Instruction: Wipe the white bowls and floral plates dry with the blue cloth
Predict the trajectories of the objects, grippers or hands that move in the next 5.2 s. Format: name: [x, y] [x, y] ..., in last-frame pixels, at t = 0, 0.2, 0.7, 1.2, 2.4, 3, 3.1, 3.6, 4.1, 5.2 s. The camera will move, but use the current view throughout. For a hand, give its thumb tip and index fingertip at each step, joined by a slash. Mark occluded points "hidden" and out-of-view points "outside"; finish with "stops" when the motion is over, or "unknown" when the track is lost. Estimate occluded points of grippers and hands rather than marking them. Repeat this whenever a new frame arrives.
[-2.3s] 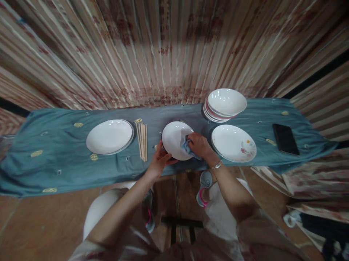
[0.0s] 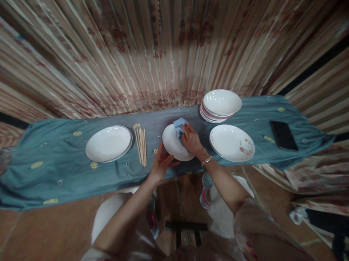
blue cloth: [179, 127] [174, 125] [159, 137] [163, 154] [193, 145] [193, 149] [194, 153] [239, 153] [262, 157] [235, 152]
white dark-rimmed plate: [179, 142] [179, 142] [180, 142] [179, 142] [177, 141] [170, 134] [175, 133] [216, 134] [231, 141] [233, 144]
left hand: [175, 155]/[163, 141] [174, 156]/[164, 141] [172, 154]/[167, 144] [174, 158]/[167, 142] [169, 150]/[163, 139] [161, 145]/[157, 138] [163, 144]/[160, 139] [199, 141]/[197, 139] [218, 143]/[214, 150] [212, 147]/[212, 152]
right hand: [182, 134]/[180, 126] [177, 135]/[175, 125] [164, 145]/[157, 138] [170, 157]/[166, 158] [196, 152]/[190, 155] [195, 138]/[197, 148] [196, 137]/[201, 147] [241, 137]/[239, 143] [256, 144]/[256, 144] [233, 138]/[231, 144]

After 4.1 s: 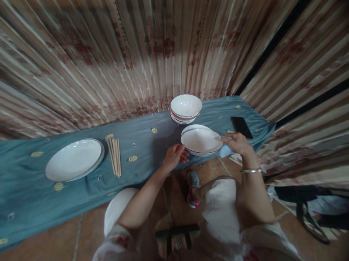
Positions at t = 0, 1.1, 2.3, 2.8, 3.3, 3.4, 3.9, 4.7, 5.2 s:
blue cloth: [226, 150] [199, 149] [115, 181] [101, 184] [114, 176] [130, 168] [156, 141] [149, 163] [138, 152]
white dark-rimmed plate: [74, 159] [74, 159] [74, 159] [73, 162] [76, 154] [93, 150] [143, 153] [146, 154] [150, 154]
left hand: [187, 143]/[185, 150] [184, 147]/[184, 152] [65, 171]/[52, 166] [64, 176]/[55, 166] [72, 165]/[47, 159] [89, 160]/[69, 154] [132, 156]/[124, 147] [130, 153]/[129, 147] [135, 153]/[133, 145]
right hand: [220, 139]/[221, 139] [195, 137]/[197, 143] [107, 176]/[107, 159] [86, 179]/[93, 159] [103, 166]/[107, 152] [121, 159]/[123, 151] [158, 140]/[154, 136] [153, 168]/[150, 169] [140, 160]/[133, 156]

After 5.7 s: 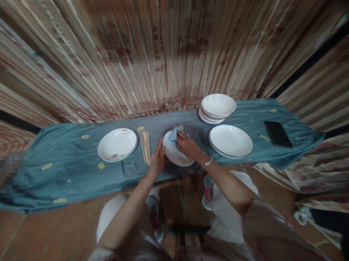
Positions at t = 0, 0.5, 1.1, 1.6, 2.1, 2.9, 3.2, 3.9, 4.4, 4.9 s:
blue cloth: [174, 135] [187, 149] [174, 150] [181, 141] [183, 160] [170, 136] [177, 133] [186, 141] [188, 143] [186, 138]
white dark-rimmed plate: [179, 148] [179, 148] [181, 147] [181, 148] [181, 148] [183, 149] [182, 150] [172, 142] [172, 139] [175, 143]
left hand: [165, 145]/[162, 138] [166, 144]/[162, 138] [168, 145]/[164, 136] [168, 147]/[165, 138] [168, 146]/[166, 137] [170, 148]/[168, 138] [169, 148]/[166, 138] [160, 143]/[153, 136] [165, 145]/[158, 139] [164, 145]/[165, 149]
right hand: [179, 142]/[173, 137] [190, 154]/[188, 153] [178, 155]/[173, 152] [184, 145]/[181, 142] [184, 161]/[182, 159] [172, 141]/[168, 139] [179, 134]/[177, 132] [185, 139]/[187, 139] [186, 140]/[187, 142] [187, 138]/[187, 139]

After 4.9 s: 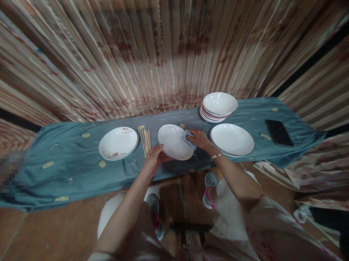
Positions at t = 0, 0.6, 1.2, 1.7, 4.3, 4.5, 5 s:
blue cloth: [187, 137] [186, 140] [187, 140] [187, 139] [175, 129] [179, 133] [172, 146]
white dark-rimmed plate: [176, 141] [170, 136] [171, 139] [171, 139] hidden [175, 141] [177, 139]
left hand: [165, 144]/[167, 148] [166, 145]/[165, 146] [166, 145]/[163, 142] [163, 143]/[162, 141] unknown
right hand: [188, 136]/[188, 137] [185, 139]/[186, 141] [187, 139]/[187, 140] [186, 137]/[186, 140] [173, 141]/[167, 132] [179, 145]/[173, 137] [179, 155]/[170, 152]

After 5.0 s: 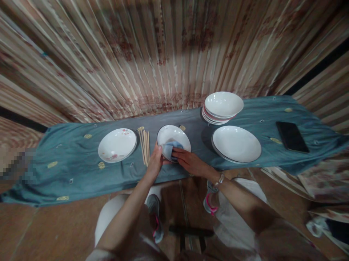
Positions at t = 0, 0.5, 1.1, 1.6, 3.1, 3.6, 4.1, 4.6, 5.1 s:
blue cloth: [171, 149] [166, 136] [179, 126] [186, 137] [172, 145] [179, 139] [177, 150] [172, 145] [177, 132]
right hand: [178, 160]/[168, 155] [167, 153]/[160, 139] [177, 138]/[173, 127] [185, 146]/[180, 139] [169, 144]/[168, 143] [179, 142]/[176, 140] [180, 157]/[176, 158] [173, 151]/[170, 153] [177, 138]/[173, 134]

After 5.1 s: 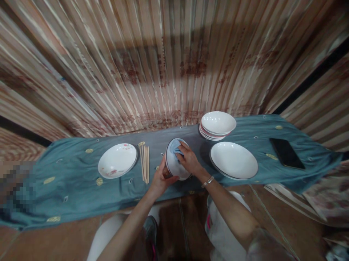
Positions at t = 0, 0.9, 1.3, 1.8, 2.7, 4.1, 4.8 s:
blue cloth: [177, 147] [182, 164] [181, 168] [185, 166] [196, 149] [179, 138] [175, 135]
white dark-rimmed plate: [179, 159] [178, 157] [177, 157] [177, 160] [179, 157] [166, 152] [169, 152]
left hand: [181, 178]/[168, 153] [180, 173]/[166, 153] [178, 170]/[167, 153] [166, 165]/[156, 154] [178, 164]/[176, 166] [157, 154]/[158, 156] [162, 153]/[161, 157]
right hand: [177, 153]/[173, 149] [181, 171]/[180, 171] [182, 177]/[177, 174] [183, 172]/[180, 171] [194, 153]/[193, 146] [177, 145]/[177, 131] [171, 147]/[170, 134]

